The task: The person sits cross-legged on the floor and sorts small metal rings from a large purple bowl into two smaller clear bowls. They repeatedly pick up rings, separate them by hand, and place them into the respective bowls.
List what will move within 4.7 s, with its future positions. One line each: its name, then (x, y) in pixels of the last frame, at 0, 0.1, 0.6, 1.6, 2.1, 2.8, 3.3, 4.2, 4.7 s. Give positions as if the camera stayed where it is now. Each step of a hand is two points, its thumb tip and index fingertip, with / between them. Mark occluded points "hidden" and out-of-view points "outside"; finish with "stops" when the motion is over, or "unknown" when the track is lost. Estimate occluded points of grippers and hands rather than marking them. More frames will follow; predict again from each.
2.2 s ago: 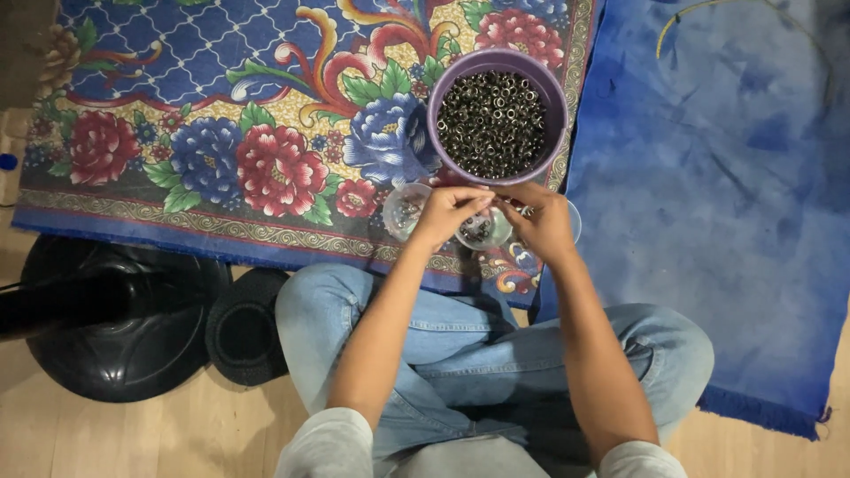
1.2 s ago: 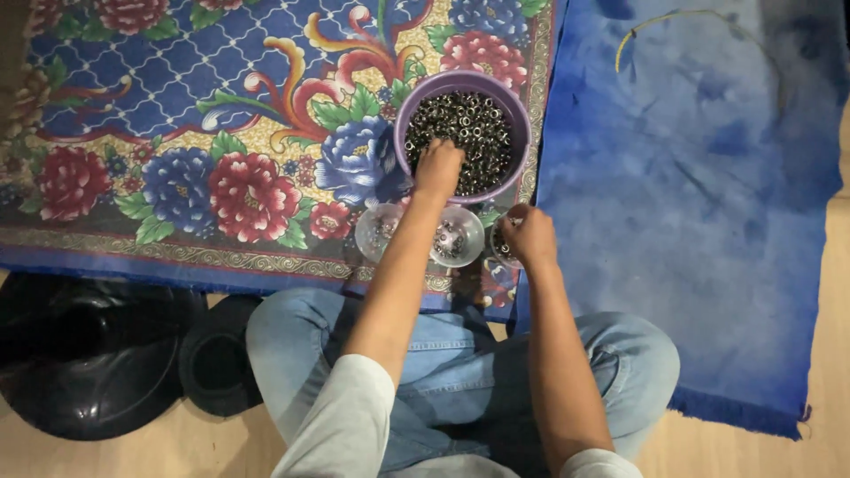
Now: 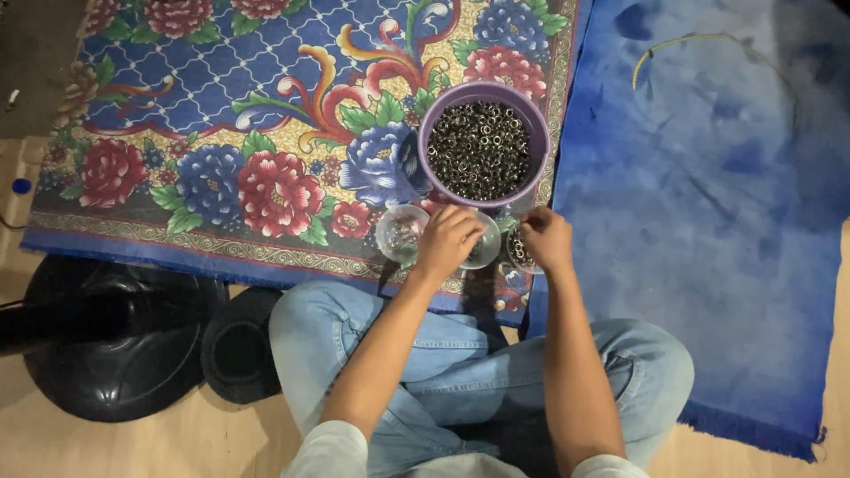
small metal ring: hidden hidden hidden (484, 190) (479, 209) (505, 208) (523, 232) hidden hidden
left hand: (482, 232)/(482, 231) (480, 230)/(480, 229) (472, 220)/(473, 218) (472, 204)/(470, 200) (477, 213)/(473, 202) (475, 217)/(477, 204) (476, 223)/(476, 208) (460, 218)/(461, 212) (458, 218)/(456, 189)
right hand: (519, 227)/(520, 218) (525, 230)/(526, 224) (515, 197)/(516, 189) (483, 193)/(481, 181) (475, 221)/(477, 206) (500, 210)/(504, 199) (519, 235)/(519, 229) (534, 217)/(536, 213) (474, 167)/(473, 159)

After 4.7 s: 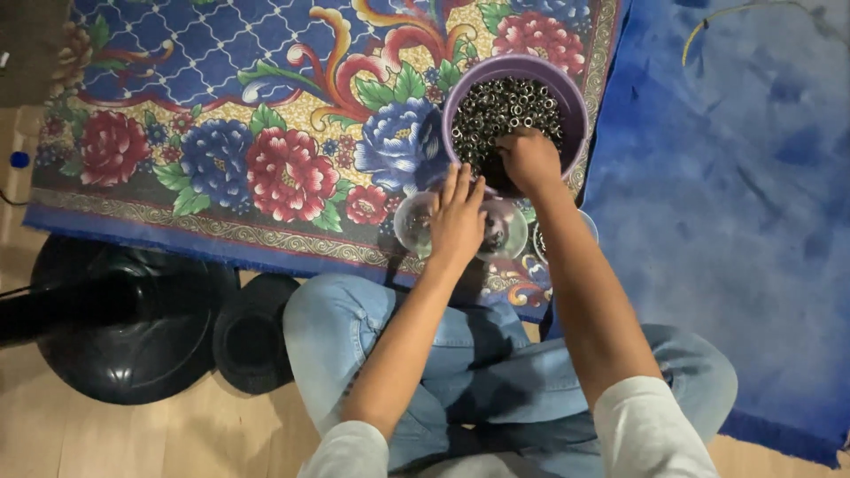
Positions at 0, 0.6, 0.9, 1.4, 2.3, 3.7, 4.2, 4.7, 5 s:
small metal ring: hidden (517, 172) (510, 219) (561, 229) hidden hidden hidden hidden hidden
small metal ring: hidden hidden hidden hidden hidden (503, 225) (559, 226) hidden hidden
left hand: (484, 212)/(482, 180) (494, 205)/(491, 185) (504, 219)/(508, 213) (501, 213)/(502, 211) (512, 145)/(514, 146) (493, 235)/(494, 220) (479, 216)/(481, 209) (468, 143)/(464, 134) (458, 134)/(453, 127)
right hand: (501, 153)/(500, 145) (515, 171)/(516, 165) (510, 228)/(510, 218) (562, 231)/(569, 224) (556, 230)/(559, 225) (513, 228)/(509, 221) (568, 231)/(565, 230) (550, 222)/(552, 218) (545, 222)/(547, 218)

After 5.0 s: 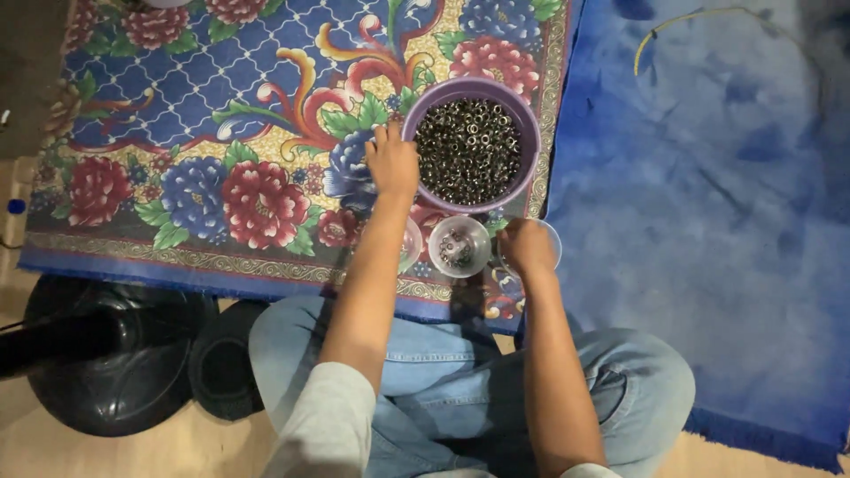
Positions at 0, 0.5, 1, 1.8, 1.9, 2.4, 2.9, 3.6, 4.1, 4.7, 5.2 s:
small metal ring: hidden (414, 169) (438, 237) (440, 238) (438, 236) (435, 240) hidden hidden hidden hidden hidden
small metal ring: hidden hidden hidden hidden hidden hidden hidden hidden (415, 215) (447, 246) (519, 244)
left hand: (413, 155)/(408, 150) (423, 170)/(421, 165) (440, 241)/(434, 232) (439, 242)/(440, 233) (438, 240)/(437, 233) (439, 241)/(441, 235) (423, 165)/(424, 164) (424, 147)/(429, 149) (421, 219)/(417, 213) (441, 251)/(442, 242) (438, 248)/(438, 244)
right hand: (500, 234)/(503, 230) (499, 231)/(506, 229) (471, 239)/(469, 233) (461, 234)/(461, 230) (463, 232)/(463, 227) (516, 243)/(517, 234) (504, 236)/(508, 235) (499, 229)/(507, 228) (473, 224)/(473, 218) (449, 243)/(446, 238) (515, 233)/(520, 230)

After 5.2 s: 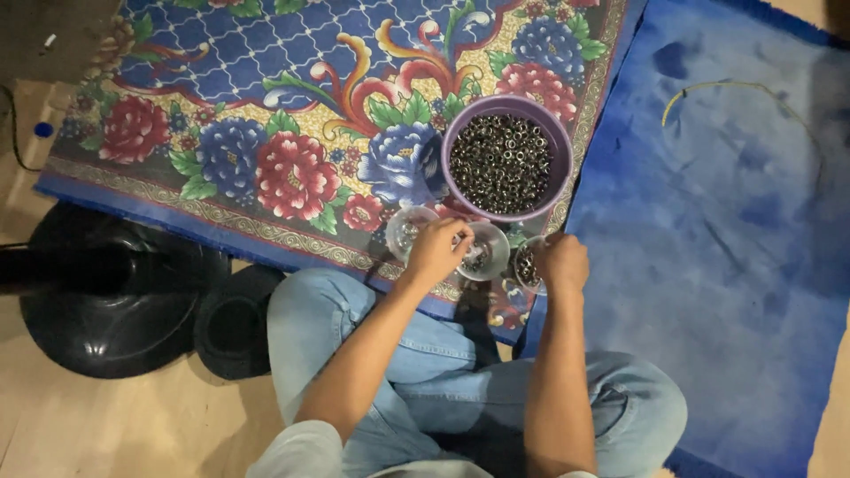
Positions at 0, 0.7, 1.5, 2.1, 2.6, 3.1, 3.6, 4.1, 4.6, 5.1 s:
small metal ring: hidden hidden hidden (503, 211) (492, 224) (486, 220) (479, 220) (491, 227) (479, 216) (479, 213)
left hand: (470, 241)/(471, 238) (471, 232)/(472, 227) (472, 232)/(473, 229) (484, 230)/(488, 210) (487, 226)/(489, 219) (479, 217)/(481, 210) (472, 213)/(474, 206) (489, 229)/(485, 219) (479, 218)/(475, 215) (473, 214)/(472, 206)
right hand: (538, 244)/(542, 242) (519, 146)/(520, 138) (525, 173)/(523, 170) (511, 210)/(509, 205) (498, 230)/(498, 217) (491, 225)/(496, 215) (534, 237)/(535, 228) (490, 238)/(491, 223) (506, 231)/(505, 225) (532, 242)/(534, 238)

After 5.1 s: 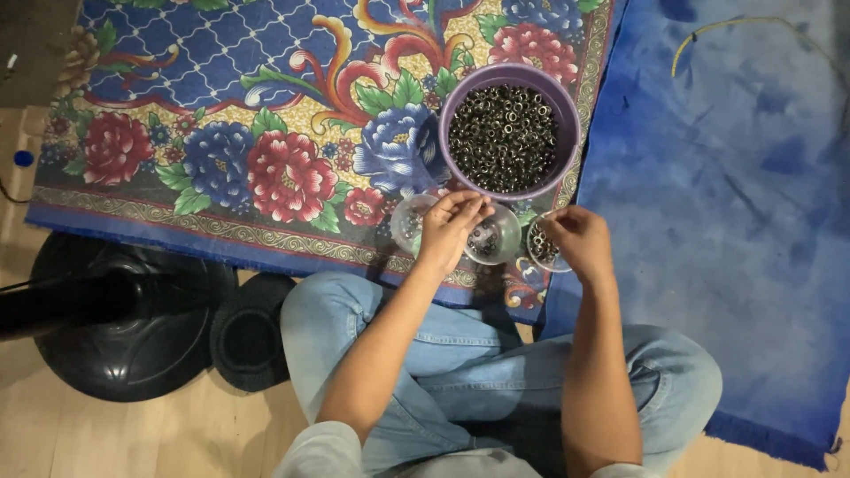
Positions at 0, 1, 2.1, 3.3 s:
small metal ring: (485, 200) (490, 220) hidden hidden
small metal ring: hidden hidden (491, 147) (488, 228)
left hand: (479, 202)/(477, 194) (494, 221)/(497, 214) (486, 160)/(491, 157) (483, 238)/(490, 225)
right hand: (544, 223)/(545, 218) (550, 232)/(551, 225) (540, 220)/(543, 215) (486, 229)/(483, 231)

